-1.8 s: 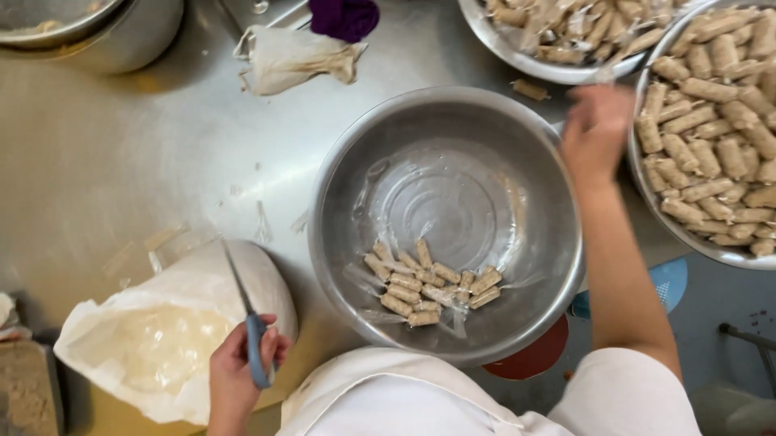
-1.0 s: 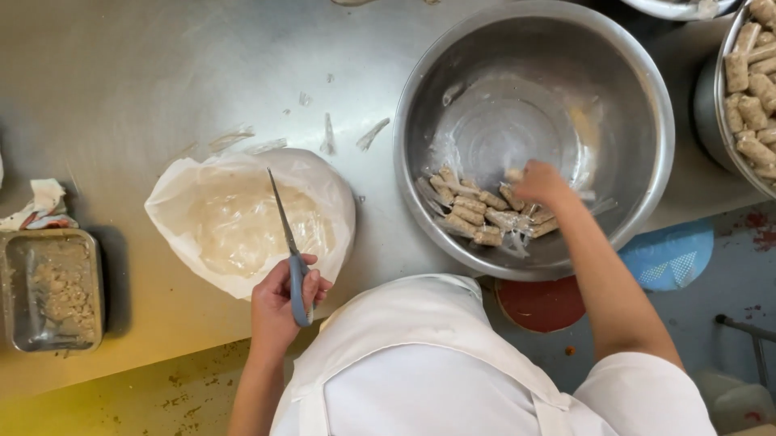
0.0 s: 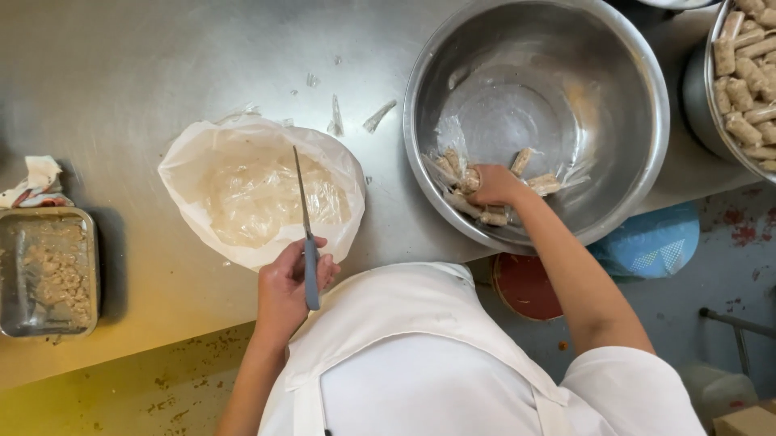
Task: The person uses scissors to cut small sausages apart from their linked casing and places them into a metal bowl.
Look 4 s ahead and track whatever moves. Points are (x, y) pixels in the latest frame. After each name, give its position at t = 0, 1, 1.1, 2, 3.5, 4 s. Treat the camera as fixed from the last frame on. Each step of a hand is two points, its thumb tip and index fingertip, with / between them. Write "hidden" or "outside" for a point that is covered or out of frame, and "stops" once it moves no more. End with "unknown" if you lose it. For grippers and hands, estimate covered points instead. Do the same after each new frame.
blue-handled scissors: (309, 240) (279, 294) (306, 282) (275, 276) (265, 283) (269, 279)
bunch of small cased sausages: (472, 180) (492, 132) (457, 127) (334, 175) (324, 170) (326, 170)
left hand: (332, 258)/(327, 246) (310, 320)/(302, 290) (328, 312)/(315, 292) (285, 305)/(281, 304) (277, 305)/(291, 315) (283, 300)/(297, 306)
right hand: (468, 201)/(471, 180) (479, 145)/(480, 134) (445, 149)/(442, 127) (344, 206)/(330, 165) (341, 162)/(325, 153) (346, 168)/(328, 155)

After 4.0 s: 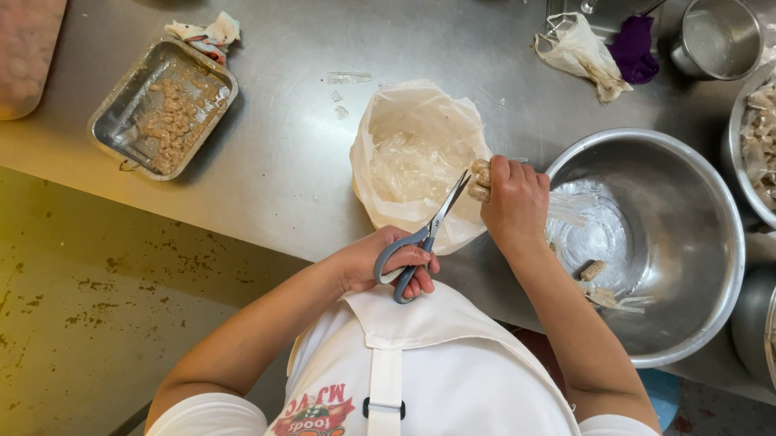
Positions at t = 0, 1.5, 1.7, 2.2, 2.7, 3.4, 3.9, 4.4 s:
blue-handled scissors: (427, 235) (419, 241) (417, 245) (399, 219) (451, 238) (436, 229) (436, 230) (421, 224)
bunch of small cased sausages: (484, 179) (502, 184) (499, 187) (505, 158) (523, 138) (512, 150) (509, 160) (508, 167)
left hand: (431, 259)/(433, 271) (422, 270)/(417, 275) (415, 277)/(399, 271) (409, 250)/(404, 260) (458, 262)/(455, 275) (445, 248)/(443, 263) (442, 254)/(439, 266) (424, 240)/(431, 256)
right hand: (499, 188)/(499, 170) (490, 205)/(497, 175) (481, 216)/(489, 184) (490, 177)/(496, 159) (519, 134)/(513, 123) (505, 139)/(501, 139) (497, 149)/(498, 148) (495, 157)/(504, 154)

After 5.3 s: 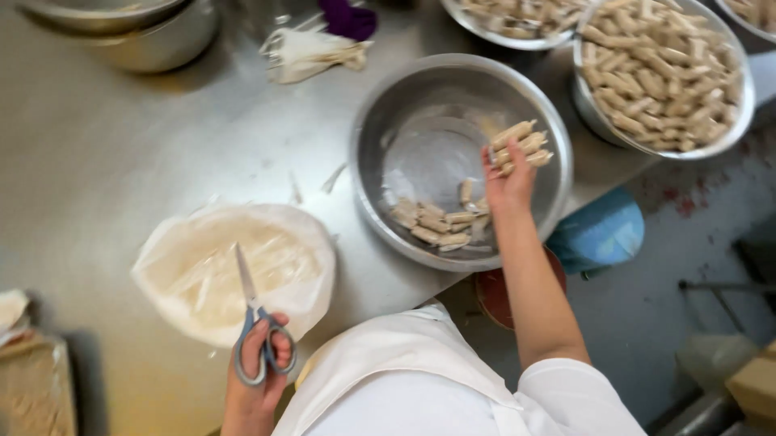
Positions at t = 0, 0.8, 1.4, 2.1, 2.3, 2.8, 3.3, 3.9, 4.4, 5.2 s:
blue-handled scissors: (253, 310) (340, 240) (363, 251) (357, 265) (352, 270) (364, 268) (363, 270) (344, 279) (291, 322) (211, 356)
bunch of small cased sausages: hidden hidden hidden (465, 185) (481, 205) (480, 172) (486, 133) (438, 187) (323, 214) (270, 238)
left hand: (265, 322)/(285, 320) (356, 242)/(364, 249) (382, 255)/(390, 261) (378, 268)/(379, 271) (374, 272)/(375, 274) (386, 274)/(385, 277) (385, 277)/(384, 279) (367, 293)/(363, 287) (305, 347)/(297, 346) (223, 386)/(228, 392)
right hand: (509, 141)/(517, 139) (631, 71)/(652, 57) (433, 212)/(430, 203) (478, 189)/(467, 180) (496, 210)/(480, 196) (491, 181)/(485, 163) (480, 159)/(486, 141) (442, 205)/(441, 186) (334, 246)/(317, 222) (279, 220)/(265, 217)

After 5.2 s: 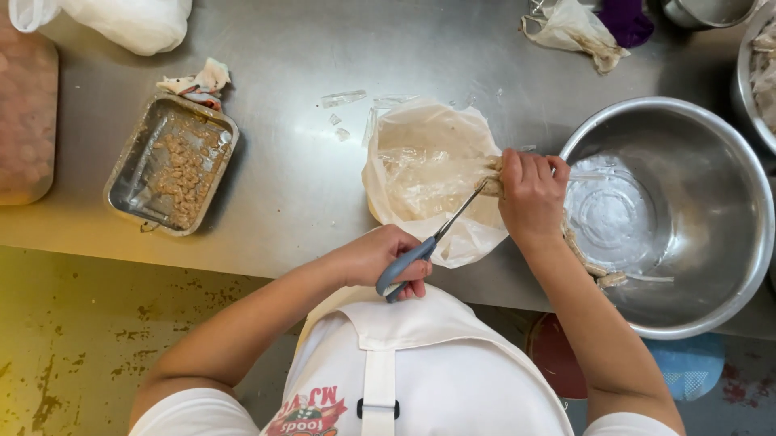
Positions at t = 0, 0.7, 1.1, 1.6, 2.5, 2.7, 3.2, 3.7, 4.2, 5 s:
blue-handled scissors: (430, 242) (445, 255) (450, 261) (447, 264) (478, 264) (476, 259) (468, 250) (457, 251) (450, 246) (435, 245)
bunch of small cased sausages: (496, 176) (510, 181) (504, 193) (504, 193) (541, 144) (531, 151) (518, 156) (522, 153) (514, 157) (498, 169)
left hand: (430, 274)/(424, 281) (447, 289)/(443, 297) (454, 289)/(451, 300) (450, 292)/(448, 302) (486, 297)/(482, 305) (485, 287)/(481, 294) (476, 273)/(474, 283) (468, 275)/(467, 284) (461, 269)/(463, 281) (443, 271)/(449, 282)
right hand: (516, 167)/(510, 156) (529, 166)/(526, 163) (519, 176)/(514, 172) (517, 175)/(512, 174) (531, 146)/(525, 128) (523, 151)/(514, 132) (510, 153)/(504, 137) (516, 149)/(508, 133) (505, 151)/(506, 138) (486, 166)/(487, 152)

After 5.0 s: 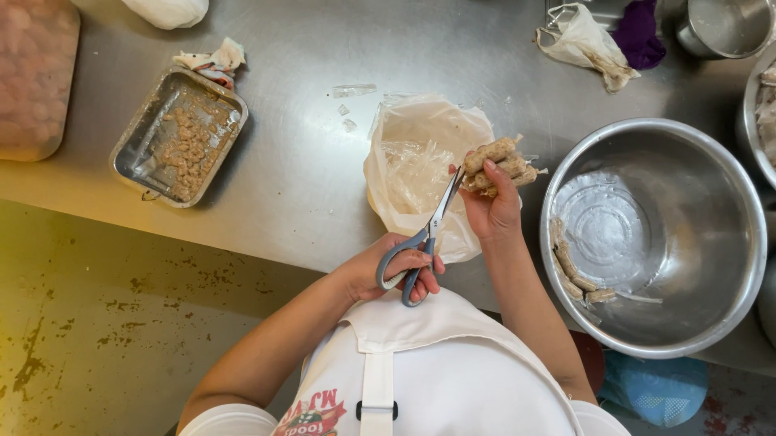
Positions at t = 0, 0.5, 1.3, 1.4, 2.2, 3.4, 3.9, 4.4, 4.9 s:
blue-handled scissors: (428, 233) (426, 245) (411, 242) (410, 241) (405, 221) (607, 229) (616, 235) (566, 249) (580, 266)
bunch of small cased sausages: (498, 167) (506, 162) (491, 178) (490, 179) (533, 205) hidden hidden hidden hidden
left hand: (433, 259)/(438, 270) (428, 274)/(426, 283) (417, 263)/(414, 278) (416, 265)/(413, 279) (408, 238)/(410, 252) (619, 247)/(605, 254) (631, 255)/(619, 256) (584, 267)/(573, 266) (597, 285)/(585, 283)
right hand: (486, 163)/(489, 150) (493, 153)/(505, 145) (485, 166)/(489, 164) (485, 166)/(488, 164) (524, 197)/(540, 196) outside (583, 240)/(586, 236) (558, 254)/(562, 238) (594, 269)/(603, 252)

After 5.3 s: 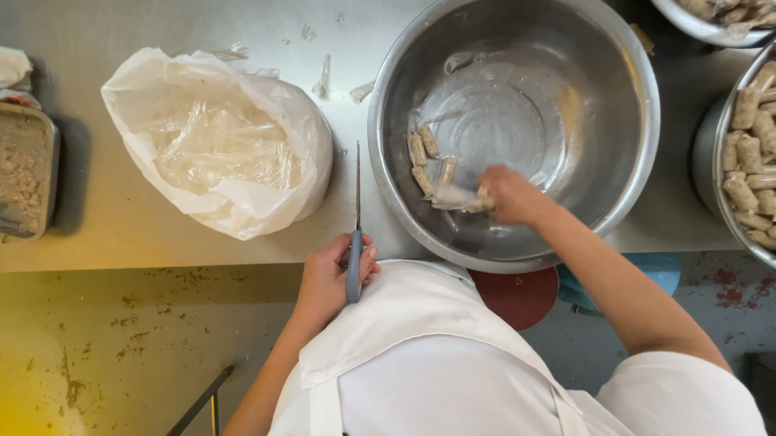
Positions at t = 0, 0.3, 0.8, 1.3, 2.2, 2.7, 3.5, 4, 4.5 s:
blue-handled scissors: (358, 231) (359, 234) (350, 244) (269, 230) (141, 237) (165, 228) (168, 233) (135, 227) (151, 230)
bunch of small cased sausages: (484, 197) (508, 166) (434, 170) (333, 150) (229, 161) (249, 166) (236, 167) (230, 173) (224, 72)
left hand: (374, 250)/(373, 246) (376, 254)/(375, 249) (365, 265)/(362, 256) (278, 265)/(271, 241) (131, 271)/(148, 262) (158, 268)/(168, 260) (162, 271)/(168, 265) (139, 252)/(147, 257) (154, 262)/(175, 272)
right hand: (491, 211)/(484, 191) (505, 188)/(509, 172) (436, 184)/(449, 166) (323, 184)/(322, 125) (235, 195)/(205, 147) (258, 190)/(239, 148) (245, 192)/(229, 145) (239, 197)/(220, 144) (208, 60)/(212, 44)

